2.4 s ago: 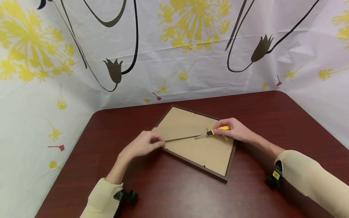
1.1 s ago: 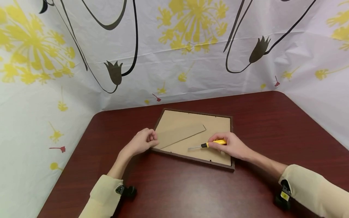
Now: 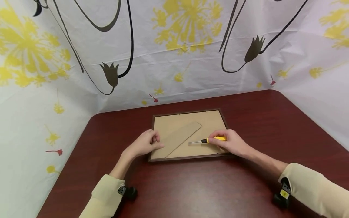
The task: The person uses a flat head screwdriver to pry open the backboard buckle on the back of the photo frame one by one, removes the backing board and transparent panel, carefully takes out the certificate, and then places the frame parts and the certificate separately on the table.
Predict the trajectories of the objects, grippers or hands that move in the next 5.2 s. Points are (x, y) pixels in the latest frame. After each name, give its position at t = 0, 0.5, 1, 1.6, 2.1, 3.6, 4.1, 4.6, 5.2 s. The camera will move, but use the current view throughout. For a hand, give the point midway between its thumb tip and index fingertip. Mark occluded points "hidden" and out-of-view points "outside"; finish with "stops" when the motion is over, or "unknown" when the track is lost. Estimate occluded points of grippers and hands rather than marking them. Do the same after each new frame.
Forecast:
yellow-handled screwdriver: (209, 140) (210, 139) (205, 131) (196, 124) (190, 119) (179, 110) (179, 104) (179, 103) (180, 110)
left hand: (164, 145) (167, 146) (173, 140) (174, 141) stops
right hand: (212, 142) (214, 140) (208, 132) (198, 124) (193, 120) (183, 110) (180, 103) (180, 102) (181, 110)

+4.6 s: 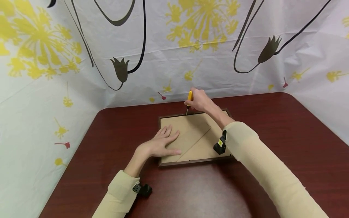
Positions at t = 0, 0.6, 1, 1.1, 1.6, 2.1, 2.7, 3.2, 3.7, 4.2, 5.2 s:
yellow-handled screwdriver: (189, 102) (190, 109) (194, 110) (196, 110) (208, 110) (223, 111) (223, 112) (222, 112) (220, 109) (215, 102) (213, 96)
right hand: (190, 101) (191, 109) (197, 110) (199, 110) (211, 111) (226, 113) (226, 113) (225, 113) (222, 110) (218, 101) (214, 97)

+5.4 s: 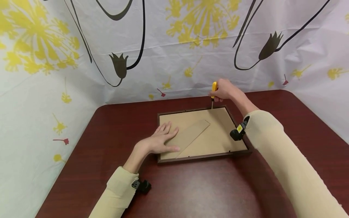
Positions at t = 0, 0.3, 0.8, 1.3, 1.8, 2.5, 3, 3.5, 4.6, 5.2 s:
yellow-handled screwdriver: (214, 94) (218, 97) (221, 100) (226, 101) (238, 98) (259, 108) (263, 129) (263, 141) (266, 155) (265, 153)
right hand: (215, 96) (218, 98) (221, 101) (227, 101) (238, 99) (264, 105) (264, 123) (262, 136) (264, 142) (250, 122)

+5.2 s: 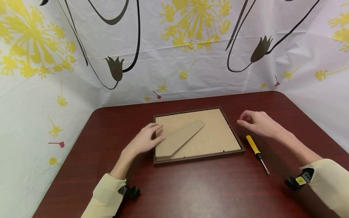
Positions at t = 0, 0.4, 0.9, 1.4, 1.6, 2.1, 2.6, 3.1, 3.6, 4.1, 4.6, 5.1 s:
tan backing board with stand: (194, 133) (194, 133) (194, 133) (194, 133) (194, 133) (194, 133) (197, 129) (204, 130) (204, 131) (204, 131) (205, 131) hidden
left hand: (167, 131) (164, 132) (161, 131) (161, 132) (161, 132) (161, 132) (160, 131) (160, 131) (161, 133) stops
right hand: (242, 122) (228, 120) (208, 125) (199, 125) (199, 125) (200, 125) (202, 121) (210, 122) (216, 121) (234, 119) (238, 120) unknown

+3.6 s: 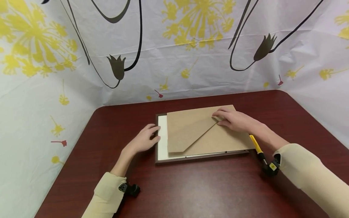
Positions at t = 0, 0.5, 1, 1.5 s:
right hand: (218, 120) (236, 118) (240, 120) unknown

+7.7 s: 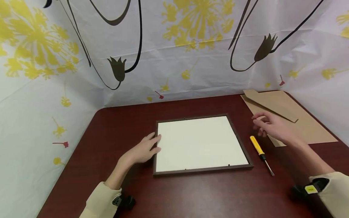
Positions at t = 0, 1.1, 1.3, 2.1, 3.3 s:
left hand: (163, 142) (165, 131) stops
right hand: (258, 120) (228, 122) (227, 123) (227, 129) (232, 129)

